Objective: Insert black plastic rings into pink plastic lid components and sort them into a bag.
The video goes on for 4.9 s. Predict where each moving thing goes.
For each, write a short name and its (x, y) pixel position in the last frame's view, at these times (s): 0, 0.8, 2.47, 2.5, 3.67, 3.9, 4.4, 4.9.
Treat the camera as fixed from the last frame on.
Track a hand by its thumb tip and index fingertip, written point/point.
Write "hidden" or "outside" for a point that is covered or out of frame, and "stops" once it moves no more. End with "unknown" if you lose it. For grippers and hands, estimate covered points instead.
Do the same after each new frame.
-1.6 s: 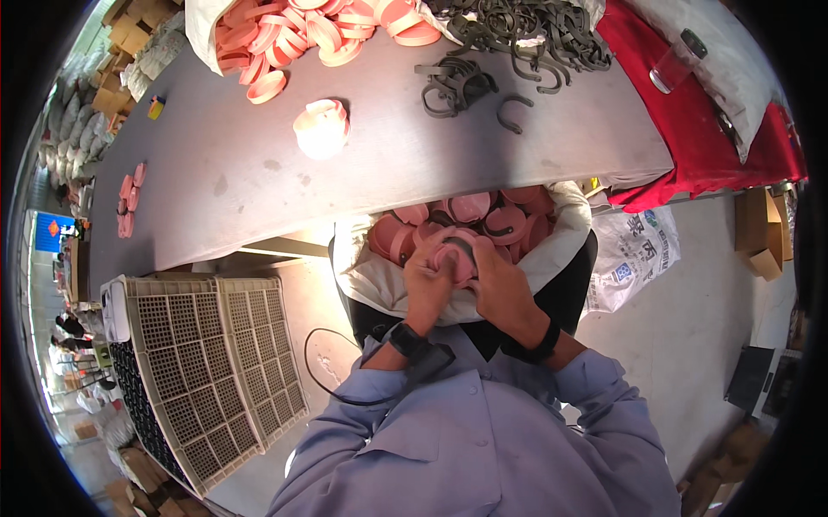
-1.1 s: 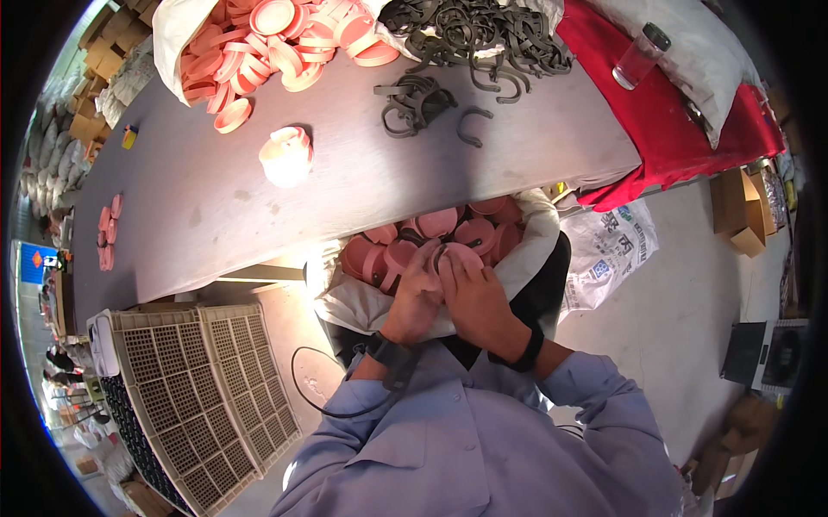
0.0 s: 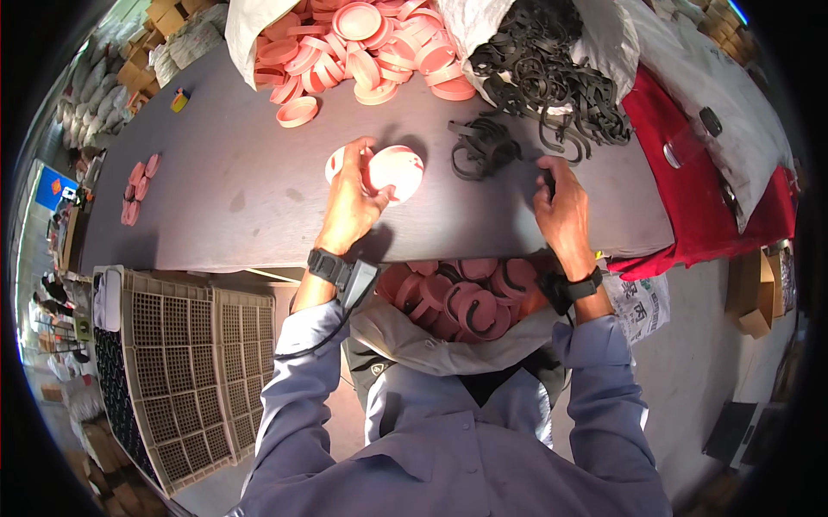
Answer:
pink plastic lid: (395, 173) (438, 264) (437, 296) (439, 297) hidden hidden hidden hidden
black plastic ring: (547, 181) (482, 237) (467, 298) (469, 297) hidden hidden hidden hidden
pink plastic lid: (340, 165) (340, 165) (340, 165) (340, 165) (359, 165) (349, 183) (398, 247) (424, 277)
black plastic ring: hidden hidden hidden hidden (585, 152) (584, 151) (497, 182) (427, 238)
left hand: (393, 189)/(377, 146) (434, 249)/(434, 220) (427, 272)/(424, 255) (434, 281)/(432, 260) (361, 167)/(346, 135) (364, 180)/(343, 149) (398, 225)/(392, 213) (423, 248)/(427, 232)
right hand: (542, 186)/(543, 170) (497, 232)/(493, 226) (460, 301)/(466, 279) (462, 304)/(466, 280) (584, 154)/(597, 141) (589, 159)/(599, 142) (511, 198)/(503, 176) (453, 251)/(442, 226)

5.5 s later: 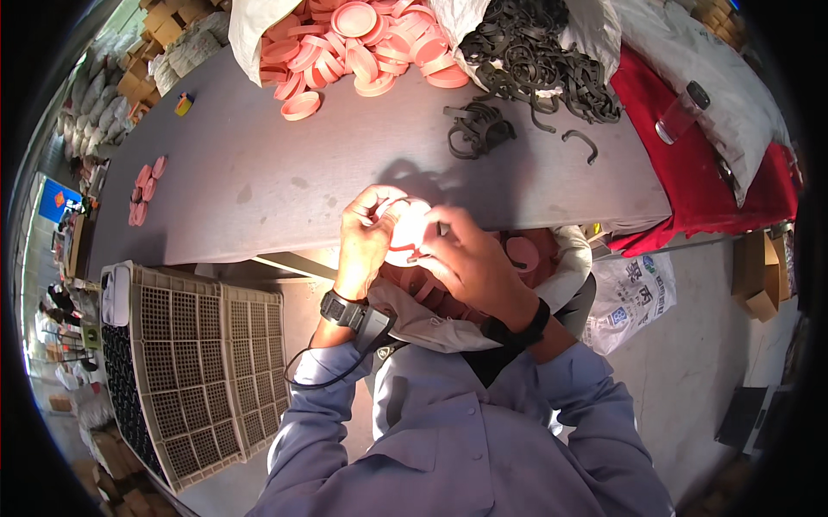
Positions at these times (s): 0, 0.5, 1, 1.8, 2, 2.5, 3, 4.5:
pink plastic lid: (406, 230) (413, 247) (451, 282) hidden hidden hidden hidden hidden
black plastic ring: (440, 230) (447, 246) (432, 277) hidden hidden hidden hidden hidden
black plastic ring: (583, 142) (583, 142) (583, 142) (564, 149) (552, 133) outside hidden hidden
heap of pink plastic lids: (358, 45) (358, 45) (358, 45) (358, 45) (358, 45) (356, 47) (357, 65) (358, 109)
left hand: (405, 207)/(408, 201) (403, 238)/(397, 226) (436, 294)/(437, 255) (323, 120)/(300, 99) (304, 96)/(278, 81) (319, 77)/(295, 64) (309, 68)/(286, 69) (277, 82)/(260, 82)
right hand: (435, 249)/(432, 229) (442, 262)/(443, 238) (458, 304)/(447, 278) (571, 153)/(568, 141) (560, 145)/(555, 131) (372, 2)/outside (335, 23)/(338, 26) (301, 21)/(307, 22)

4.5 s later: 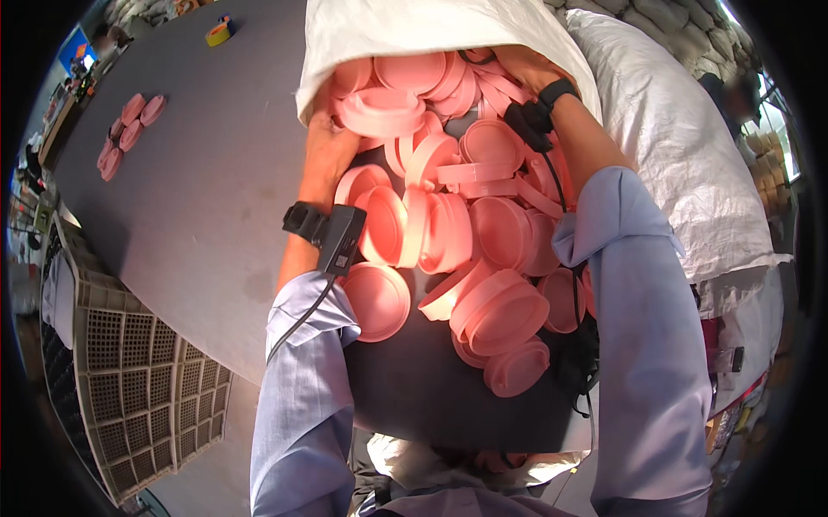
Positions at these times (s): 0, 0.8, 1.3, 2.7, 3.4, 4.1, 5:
black plastic ring: hidden (612, 200) (561, 457) (555, 485) (536, 481) outside (496, 494)
pink plastic lid: hidden (416, 383) (425, 354) (502, 440) (473, 456) (464, 467) (454, 456)
heap of pink plastic lids: (453, 194) (496, 220) (499, 209) stops
left hand: (375, 109)/(343, 83) (461, 175)/(450, 135) (439, 370)/(399, 335) (493, 478)/(498, 447) (489, 470)/(499, 450) (482, 469)/(493, 463) (464, 466)/(473, 448)
right hand: (467, 34)/(463, 36) (621, 188)/(607, 158) (543, 435)/(538, 420) (535, 458)/(545, 441) (526, 461)/(530, 449) (483, 512)/(493, 504) (471, 488)/(484, 475)

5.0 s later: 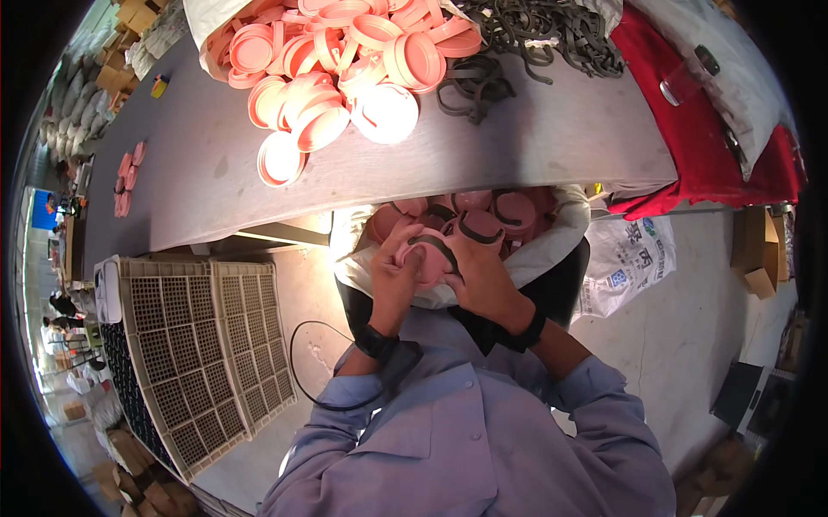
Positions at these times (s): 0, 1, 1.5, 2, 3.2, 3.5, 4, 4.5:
pink plastic lid: (386, 114) (393, 116) (390, 141) (406, 183) (414, 197) (415, 199) (414, 222) (412, 233)
black plastic ring: hidden (450, 94) (502, 124) (443, 167) (444, 194) (441, 196) (449, 234) (446, 238)
left hand: (423, 251)/(421, 226) (404, 124)/(375, 82) (393, 146)/(367, 120) (404, 166)/(403, 139) (402, 170)/(413, 158) (405, 180)/(410, 168) (399, 211)/(402, 197) (410, 224)/(401, 206)
right hand: (443, 278)/(435, 244) (442, 133)/(443, 103) (498, 130)/(498, 118) (450, 175)/(432, 143) (435, 226)/(437, 169) (434, 229)/(435, 219) (436, 248)/(448, 241) (433, 262)/(440, 235)

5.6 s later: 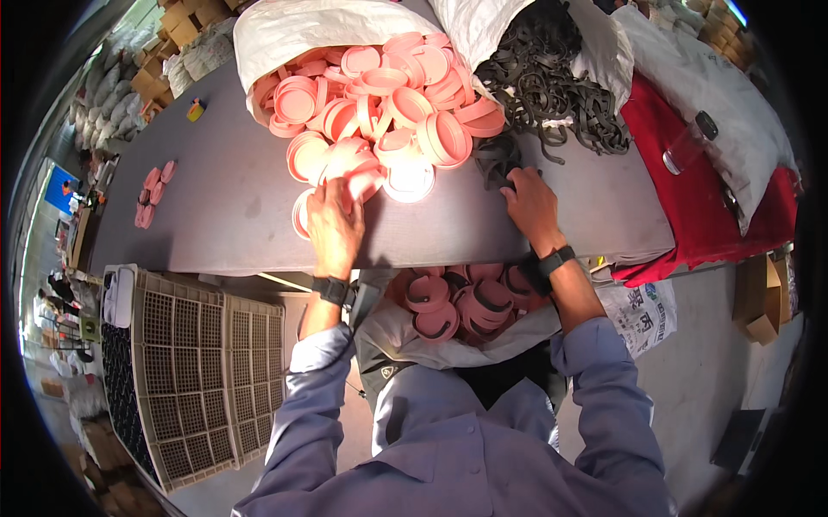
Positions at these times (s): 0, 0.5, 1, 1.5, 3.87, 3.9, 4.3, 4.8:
pink plastic lid: (361, 186) (382, 205) (436, 251) (431, 235) (463, 307) (460, 304) (452, 276) hidden
black plastic ring: (512, 180) (560, 173) (436, 224) (474, 229) (448, 292) (446, 290) (446, 279) hidden
pink plastic lid: (305, 213) (305, 213) (305, 213) (305, 213) (305, 213) (305, 213) (319, 209) (331, 224)
left hand: (356, 204)/(342, 179) (391, 214)/(358, 186) (438, 251)/(430, 203) (436, 245)/(406, 206) (440, 306)/(447, 274) (440, 302)/(446, 274) (348, 224)/(317, 198) (331, 216)/(325, 211)
right hand: (505, 190)/(513, 172) (552, 165)/(559, 156) (458, 220)/(461, 210) (471, 228)/(468, 234) (462, 328)/(457, 303) (463, 323)/(460, 298) (471, 289)/(465, 263) (527, 205)/(525, 183)

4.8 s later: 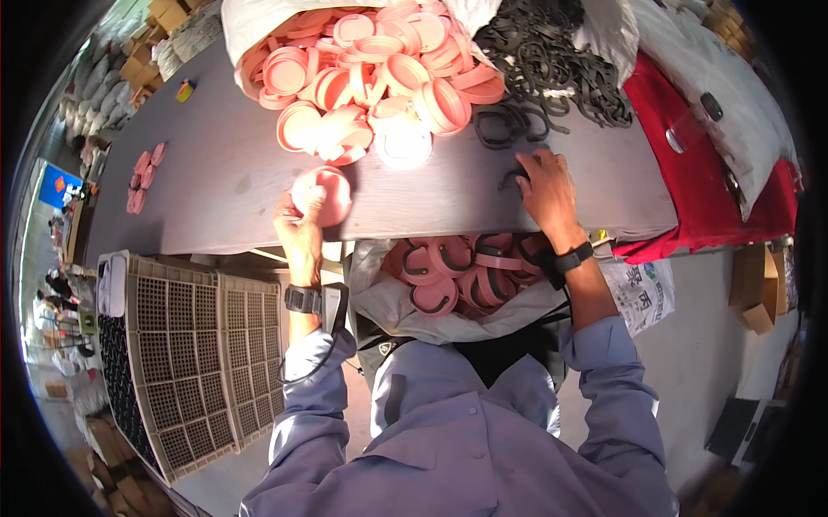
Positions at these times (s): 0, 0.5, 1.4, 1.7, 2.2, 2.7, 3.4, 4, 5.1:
pink plastic lid: (322, 196) (403, 222) (433, 254) (427, 258) (427, 251) (421, 247) (419, 278) (479, 262) hidden
black plastic ring: (516, 174) (449, 217) (445, 229) (444, 233) (444, 228) (441, 270) (436, 269) (450, 260) hidden
left hand: (323, 189)/(316, 184) (395, 221)/(373, 223) (424, 233)/(430, 222) (414, 232)/(426, 226) (414, 226)/(419, 215) (408, 228)/(411, 217) (419, 279)/(405, 245) (469, 313)/(456, 260) (481, 385)/(486, 379)
right hand: (526, 175)/(524, 153) (455, 216)/(449, 212) (459, 253)/(458, 229) (456, 258)/(456, 230) (450, 260)/(445, 236) (447, 276)/(440, 270) (431, 312)/(440, 262) (475, 289)/(467, 254) (461, 286)/(449, 262)

